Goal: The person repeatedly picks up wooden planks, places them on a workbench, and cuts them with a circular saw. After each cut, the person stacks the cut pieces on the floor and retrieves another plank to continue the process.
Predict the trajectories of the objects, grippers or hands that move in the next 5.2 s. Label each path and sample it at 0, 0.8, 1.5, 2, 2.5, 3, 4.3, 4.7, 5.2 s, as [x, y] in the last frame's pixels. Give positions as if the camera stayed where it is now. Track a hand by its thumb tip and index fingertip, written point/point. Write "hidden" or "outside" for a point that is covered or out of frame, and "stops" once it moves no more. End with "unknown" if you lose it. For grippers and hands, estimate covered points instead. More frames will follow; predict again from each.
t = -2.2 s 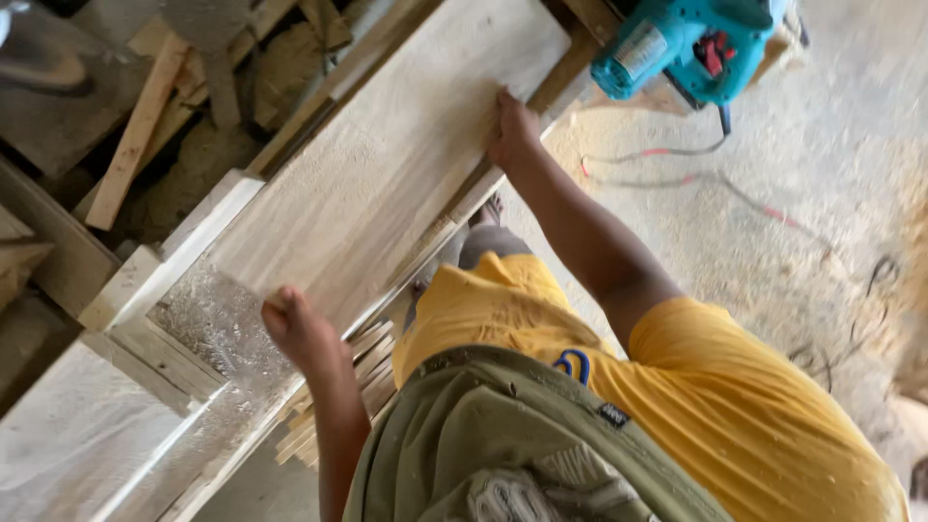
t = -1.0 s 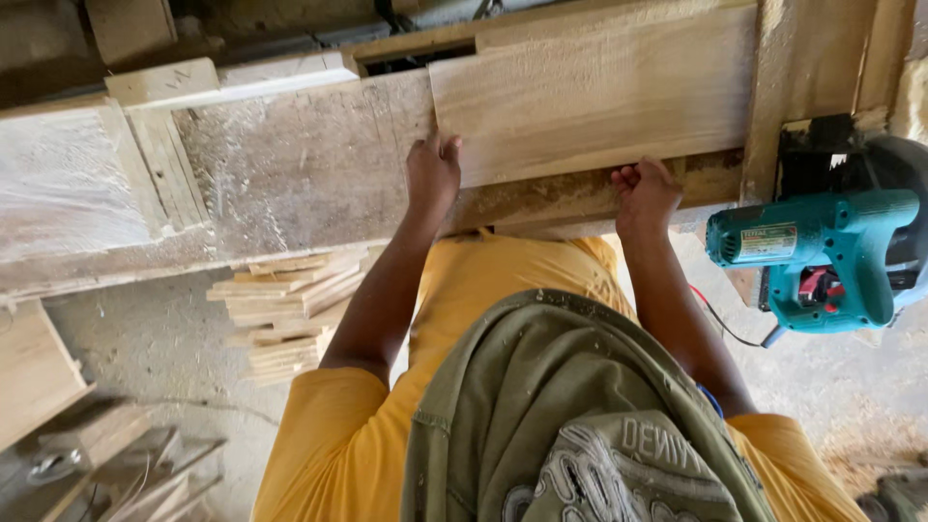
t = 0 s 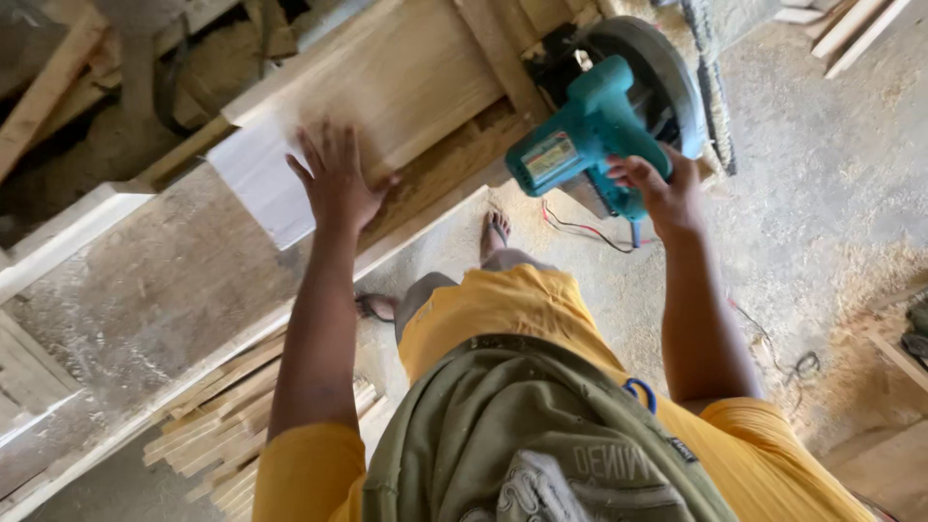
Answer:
teal circular saw: [609, 119] [573, 71] outside outside [556, 27] [617, 146] stops
pale wooden plank: [370, 116] [353, 136] [365, 137] [361, 134] [353, 123] [369, 111] [309, 263] [653, 284] [854, 363]
left hand: [392, 181]/[340, 125] [399, 202]/[344, 138] [403, 199]/[352, 138] [399, 196]/[347, 136] [395, 182]/[340, 118] [297, 115]/[246, 107] [126, 337]/[92, 370] [351, 167]/[341, 84] [905, 222]/[871, 197]
right hand: [629, 162]/[622, 152] [587, 124]/[591, 141] [553, 42]/[558, 67] outside [559, 108]/[570, 100] [675, 194]/[704, 172] [437, 233]/[443, 165] [816, 412]/[799, 381] [847, 390]/[838, 412]

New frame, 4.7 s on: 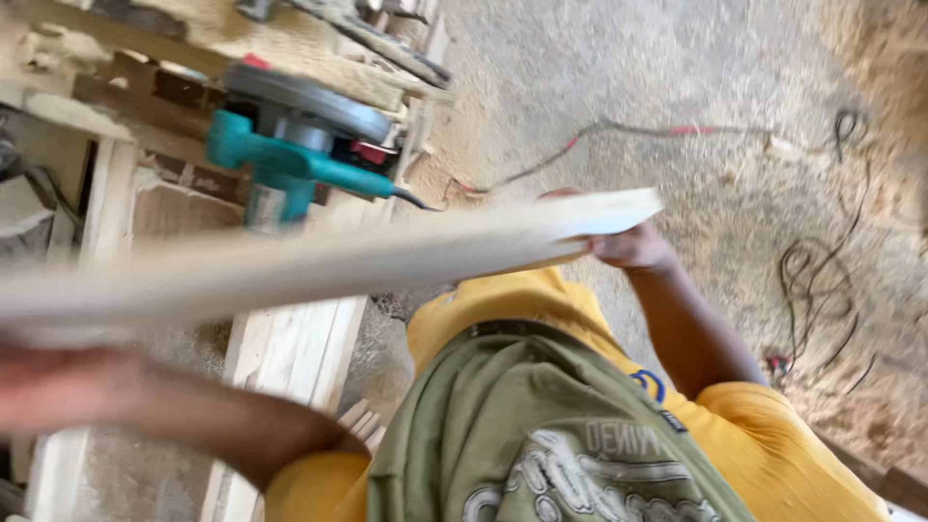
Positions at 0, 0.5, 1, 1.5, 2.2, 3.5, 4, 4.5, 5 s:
pale wooden plank: [319, 264] [752, 123] outside outside outside hidden hidden hidden hidden
left hand: outside [534, 16]/[523, 8] outside outside [454, 15]/[470, 25] [506, 363]/[501, 356] [308, 493]/[320, 474] outside outside
right hand: [595, 246]/[571, 225] [764, 155]/[771, 182] outside outside outside [487, 304]/[480, 302] [375, 335]/[372, 328] [323, 373]/[331, 356] [287, 425]/[300, 409]

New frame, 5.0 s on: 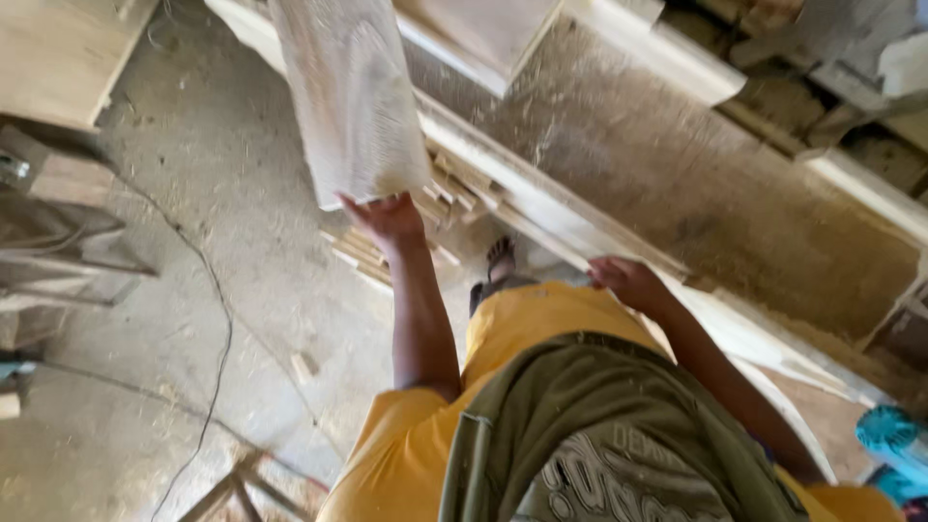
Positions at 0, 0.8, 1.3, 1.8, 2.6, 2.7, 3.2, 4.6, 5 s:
teal circular saw: [902, 461] [902, 461] [902, 461] [902, 461] [902, 461] [902, 461] [902, 461] outside outside
wooden plank with arched grain and dark patch: [345, 80] [415, 169] [643, 211] [783, 253] [797, 271] [801, 271] [809, 265] [781, 242] [775, 244]
left hand: [341, 196]/[342, 184] [322, 324]/[320, 323] [479, 178]/[471, 155] [681, 176]/[666, 156] [698, 201]/[695, 167] [703, 200]/[699, 164] [702, 197]/[687, 169] [743, 301]/[786, 260] [736, 304]/[785, 265]
right hand: [593, 266]/[589, 267] [493, 125]/[479, 128] [758, 260]/[739, 250] [810, 327]/[814, 326] [808, 344]/[807, 345] [809, 346]/[809, 345] [825, 334]/[822, 336] [893, 465]/[898, 474] [918, 452]/[920, 461]

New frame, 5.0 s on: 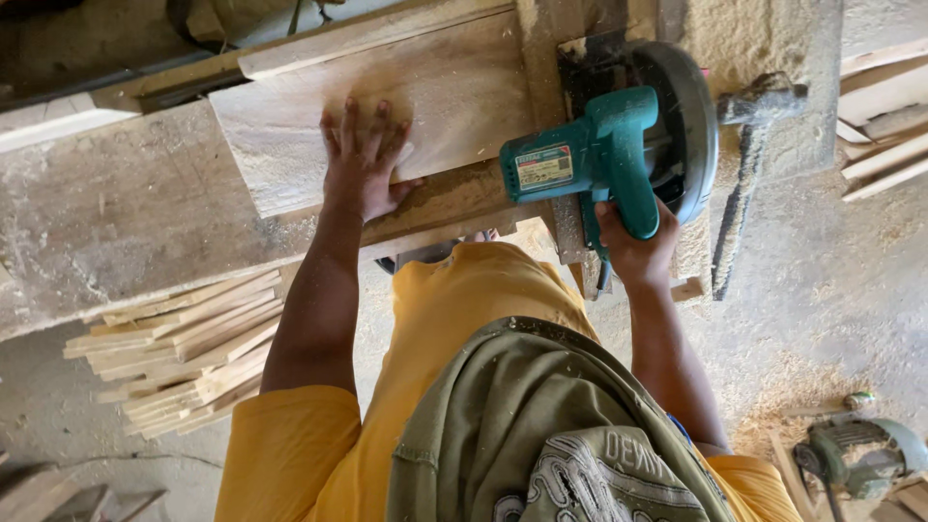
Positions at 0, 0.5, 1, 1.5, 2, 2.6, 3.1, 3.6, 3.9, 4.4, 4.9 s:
teal circular saw: [621, 145] [622, 108] [621, 60] [613, 23] [629, 143] [722, 270] stops
wooden plank with arched grain and dark patch: [380, 113] [383, 115] [388, 113] [388, 108] [384, 104] [412, 116] [335, 174] [341, 179] [344, 299] [676, 404] outside
left hand: [418, 187]/[407, 121] [422, 188]/[410, 122] [421, 186]/[411, 122] [425, 182]/[410, 117] [415, 156]/[403, 102] [322, 101]/[267, 79] [181, 186]/[134, 186] [65, 269]/[111, 225] [36, 274]/[99, 228] [646, 231]/[638, 175] [856, 286]/[842, 259]
right hand: [602, 204]/[610, 209] [601, 166]/[610, 170] [600, 120]/[605, 128] [596, 10]/[599, 21] [610, 205]/[623, 197] [673, 330]/[692, 312] [461, 128]/[480, 102] [468, 184]/[478, 158] [502, 405]/[520, 366] outside/[723, 492] [890, 499]/[895, 471]

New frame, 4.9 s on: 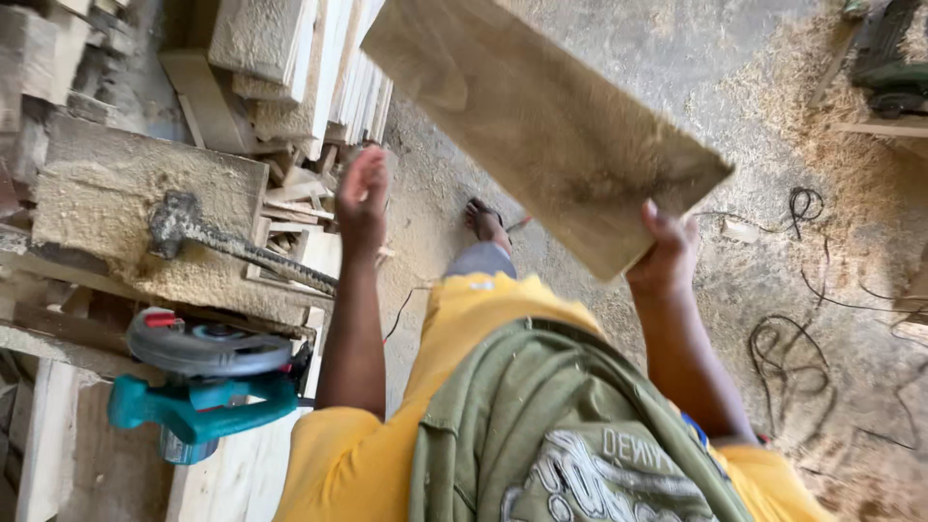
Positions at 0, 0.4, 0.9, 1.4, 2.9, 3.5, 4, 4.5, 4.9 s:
wooden plank with arched grain and dark patch: [544, 119] outside outside outside hidden hidden hidden hidden hidden
left hand: [382, 168]/[381, 153] [390, 158]/[378, 150] [350, 219]/[350, 231] [438, 258]/[440, 261] outside outside outside outside outside
right hand: [648, 212]/[648, 173] outside outside outside outside/[255, 520] outside outside outside outside

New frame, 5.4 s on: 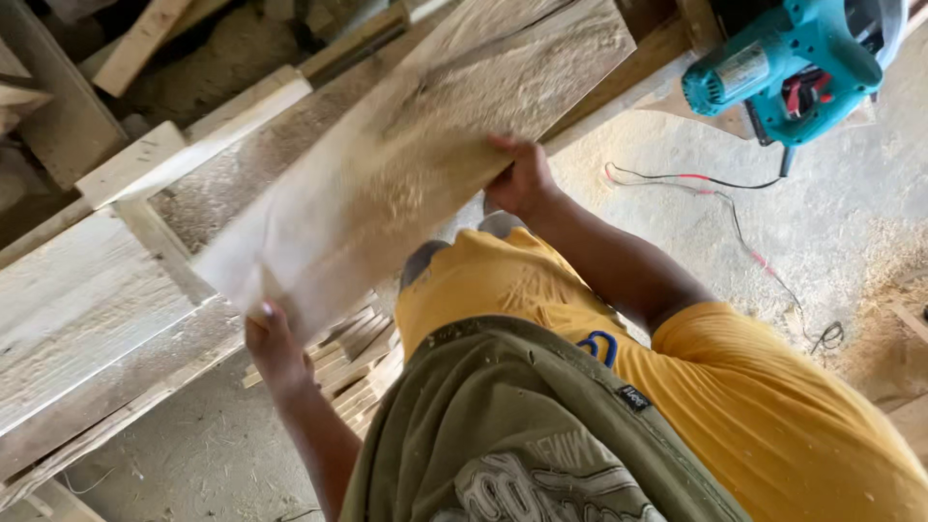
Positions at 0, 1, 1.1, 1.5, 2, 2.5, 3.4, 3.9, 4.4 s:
teal circular saw: [805, 61] [805, 61] [805, 61] [805, 61] [805, 61] [770, 68] outside outside outside
wooden plank with long dark streak: [420, 160] [524, 31] [527, 32] [521, 41] [522, 55] [509, 39] [489, 48] stops
left hand: [262, 313]/[278, 320] [430, 119]/[425, 145] [428, 118]/[420, 146] [412, 134]/[406, 156] [416, 124]/[407, 146] [520, 105]/[489, 37] [522, 122]/[484, 47] stops
right hand: [491, 140]/[473, 135] [605, 60]/[607, 63] [606, 62]/[606, 65] [596, 71]/[592, 74] [633, 73]/[625, 69] [801, 83]/[811, 71] [778, 7]/outside outside outside

